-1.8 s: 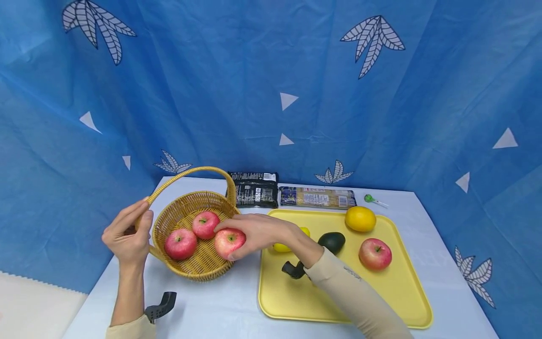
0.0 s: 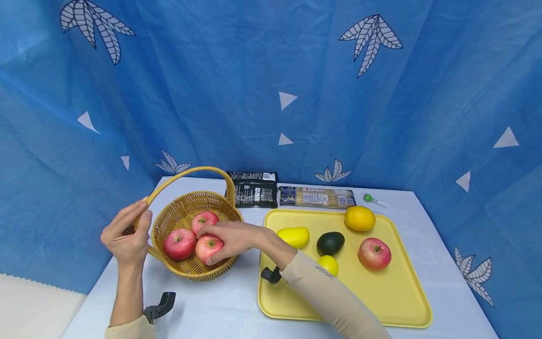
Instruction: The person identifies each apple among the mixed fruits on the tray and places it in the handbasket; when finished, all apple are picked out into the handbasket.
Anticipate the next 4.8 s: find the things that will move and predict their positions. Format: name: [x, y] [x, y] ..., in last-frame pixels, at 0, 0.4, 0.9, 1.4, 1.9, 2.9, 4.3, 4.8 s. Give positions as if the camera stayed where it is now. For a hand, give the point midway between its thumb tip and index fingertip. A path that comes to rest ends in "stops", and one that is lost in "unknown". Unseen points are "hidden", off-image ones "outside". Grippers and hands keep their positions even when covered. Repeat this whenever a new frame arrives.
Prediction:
red apple: [210, 249] [208, 251] [206, 254] stops
right hand: [199, 253] [197, 256] [195, 261] [193, 264] [194, 263] [195, 260] [196, 260] [202, 255]

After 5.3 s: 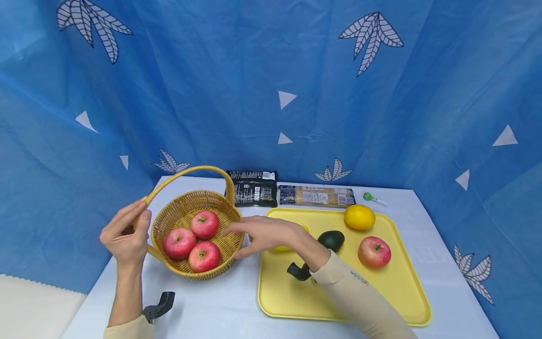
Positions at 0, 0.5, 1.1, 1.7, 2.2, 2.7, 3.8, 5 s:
right hand: [227, 249] [266, 239] [297, 240] [323, 241] [344, 237] [355, 238] [366, 249] [369, 256]

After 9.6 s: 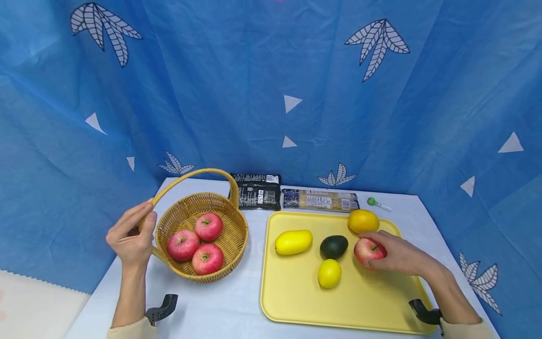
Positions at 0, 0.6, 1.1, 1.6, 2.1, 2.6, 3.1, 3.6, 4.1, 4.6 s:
red apple: [370, 251] [367, 250] [364, 248] [358, 246] [353, 246] [350, 246] [344, 245] [338, 244] [329, 243] [316, 243]
right hand: [362, 253] [360, 251] [357, 249] [352, 248] [347, 248] [344, 248] [337, 246] [330, 245] [320, 244] [307, 245]

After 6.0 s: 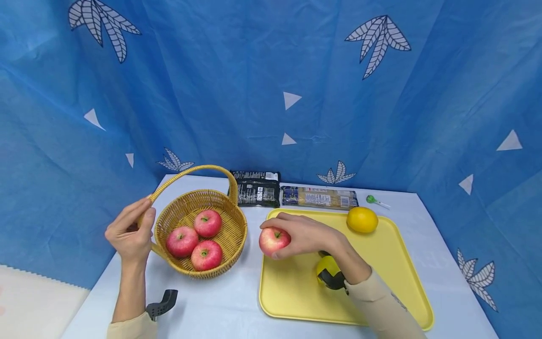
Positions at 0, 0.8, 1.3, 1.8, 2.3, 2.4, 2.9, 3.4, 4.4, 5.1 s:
red apple: [274, 241] [260, 240] [248, 239] [237, 239] [230, 237] [228, 237] [225, 238] stops
right hand: [265, 245] [251, 243] [239, 241] [226, 243] [220, 241] [219, 242] [215, 242] stops

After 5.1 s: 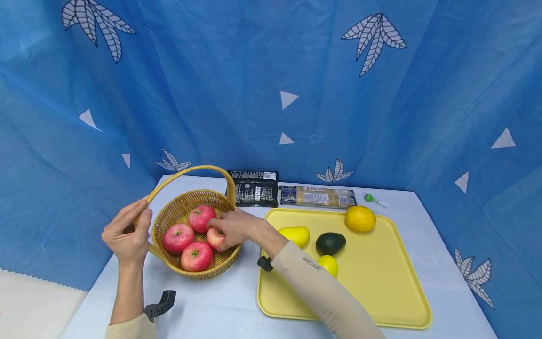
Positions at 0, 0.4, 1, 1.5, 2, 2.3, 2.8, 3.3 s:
right hand: [210, 242] [210, 243] [213, 241] [214, 240] [215, 239] [224, 238] [262, 239] [288, 253]

